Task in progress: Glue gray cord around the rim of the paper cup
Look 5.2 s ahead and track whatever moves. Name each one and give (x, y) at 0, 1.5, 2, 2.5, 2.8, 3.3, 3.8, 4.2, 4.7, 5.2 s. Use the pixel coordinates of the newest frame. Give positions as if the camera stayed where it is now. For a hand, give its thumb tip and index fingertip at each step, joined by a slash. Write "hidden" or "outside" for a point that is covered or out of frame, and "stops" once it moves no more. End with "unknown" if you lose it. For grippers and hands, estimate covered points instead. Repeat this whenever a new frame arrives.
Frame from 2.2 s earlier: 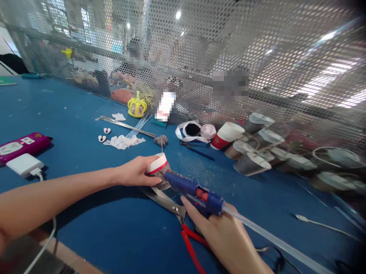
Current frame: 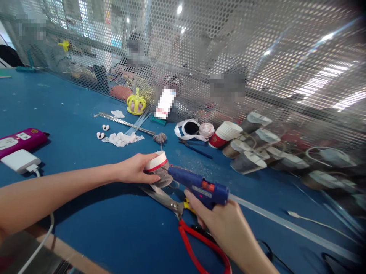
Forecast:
paper cup wrapped in gray cord: (160, 168) (159, 169) (160, 170) (160, 168) (161, 170) (165, 178) (167, 183) (170, 189) (171, 193) (171, 193)
blue hot glue gun: (201, 187) (217, 169) (212, 167) (192, 167) stops
left hand: (159, 179)/(166, 168) (159, 178)/(162, 168) (160, 178)/(161, 167) (160, 178)/(162, 168) (163, 179)/(163, 171) (163, 192)/(160, 183) (164, 195)/(160, 187) (164, 202)/(164, 196) (164, 207)/(162, 200) (165, 210)/(165, 201)
right hand: (191, 201)/(186, 195) (204, 177)/(209, 187) (206, 170)/(207, 174) (177, 183)/(178, 167) (179, 179)/(182, 187) (198, 168)/(198, 174) (197, 166)/(197, 173) (192, 169)/(191, 175) (183, 173)/(184, 180) (181, 175)/(178, 183)

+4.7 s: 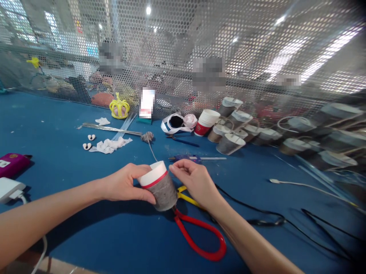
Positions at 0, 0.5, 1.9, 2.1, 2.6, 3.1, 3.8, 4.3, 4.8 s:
paper cup wrapped in gray cord: (160, 186) (160, 187) (152, 166) (151, 159) (156, 163) (156, 164) (156, 164) (156, 164) (155, 161)
blue hot glue gun: (190, 159) (190, 159) (194, 163) (192, 161) (245, 134) (225, 150) (214, 166) (244, 139) (227, 137)
left hand: (155, 201)/(153, 196) (156, 204)/(156, 196) (147, 171)/(147, 171) (146, 166)/(144, 168) (151, 166)/(152, 153) (162, 155)/(162, 143) (170, 161)/(168, 163) (159, 150)/(161, 140) (152, 170)/(149, 166)
right hand: (170, 166)/(172, 172) (168, 168)/(168, 176) (200, 167)/(202, 166) (198, 171)/(197, 169) (225, 144)/(231, 143) (207, 161)/(212, 174) (189, 180)/(198, 192) (222, 158)/(213, 142) (210, 151)/(207, 151)

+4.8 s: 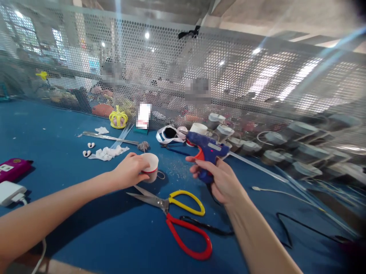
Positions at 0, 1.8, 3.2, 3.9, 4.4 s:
paper cup wrapped in gray cord: (150, 167) (142, 170) stops
blue hot glue gun: (207, 148) (177, 183) (170, 186) (175, 182) hidden
right hand: (196, 159)/(194, 159) (180, 195)/(164, 192) (168, 193)/(163, 195) (171, 193)/(164, 193) unknown

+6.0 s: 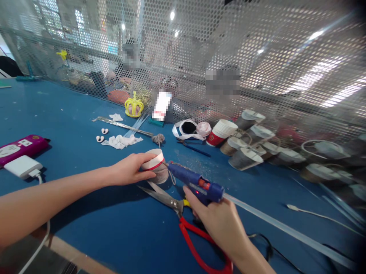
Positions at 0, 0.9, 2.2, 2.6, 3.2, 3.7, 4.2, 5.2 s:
paper cup wrapped in gray cord: (157, 165) (157, 166) (162, 164) (161, 172) (163, 181) (165, 185) (166, 186) (168, 187)
blue hot glue gun: (198, 183) (204, 175) (209, 169) stops
left hand: (156, 175)/(164, 162) (156, 175)/(163, 160) (160, 170)/(165, 157) (161, 180)/(166, 166) (160, 187)/(153, 184) (161, 192)/(151, 189) (161, 194)/(149, 190) (156, 190)/(158, 192)
right hand: (191, 195)/(184, 189) (191, 182)/(191, 191) (182, 159)/(164, 160) (184, 164)/(181, 164) (187, 164)/(184, 168) (180, 166)/(180, 174) (176, 167)/(179, 180) (176, 168)/(179, 180)

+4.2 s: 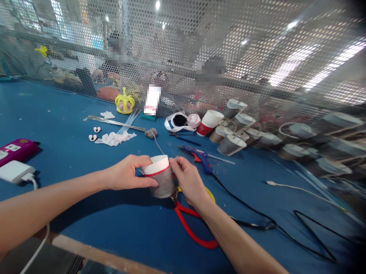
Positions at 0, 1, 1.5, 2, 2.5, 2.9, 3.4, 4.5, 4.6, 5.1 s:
left hand: (156, 183)/(145, 181) (152, 180)/(154, 182) (152, 181)/(153, 183) (160, 186)/(159, 181) (158, 187)/(154, 184) (158, 186)/(157, 181) (156, 177)/(158, 179) (158, 183)/(164, 182) (157, 182)/(163, 180) (154, 176)/(159, 174)
right hand: (169, 158)/(173, 170) (169, 158)/(172, 170) (169, 158)/(173, 171) (165, 162)/(168, 170) (169, 161)/(168, 168) (168, 162)/(167, 168) (163, 166)/(163, 169) (154, 121)/(153, 127) (181, 123)/(183, 130) (199, 159)/(207, 158)

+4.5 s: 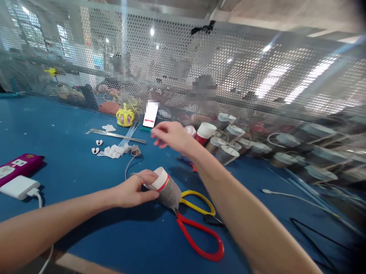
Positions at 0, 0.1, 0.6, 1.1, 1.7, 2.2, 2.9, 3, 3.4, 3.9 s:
paper cup wrapped in gray cord: (166, 187) (166, 187) (162, 180) (159, 176) stops
blue hot glue gun: (190, 161) (190, 161) (195, 162) (200, 175) (190, 188) (190, 189) (190, 188) (193, 186) (194, 183) (195, 186)
left hand: (159, 195)/(165, 194) (158, 193)/(164, 192) (155, 187)/(160, 186) (155, 182)/(157, 182) (154, 180)/(156, 185) (154, 181)/(155, 185) (154, 180)/(150, 185) (153, 181)/(151, 185) (154, 182)/(155, 182) (153, 183)/(157, 176)
right hand: (154, 135)/(153, 141) (178, 136)/(181, 143) (196, 169)/(204, 168) (187, 184)/(190, 191) (189, 190)/(183, 196) (191, 186)/(186, 197) (191, 187)/(186, 198) (192, 187)/(187, 197) (192, 189)/(186, 196) (191, 189)/(190, 199)

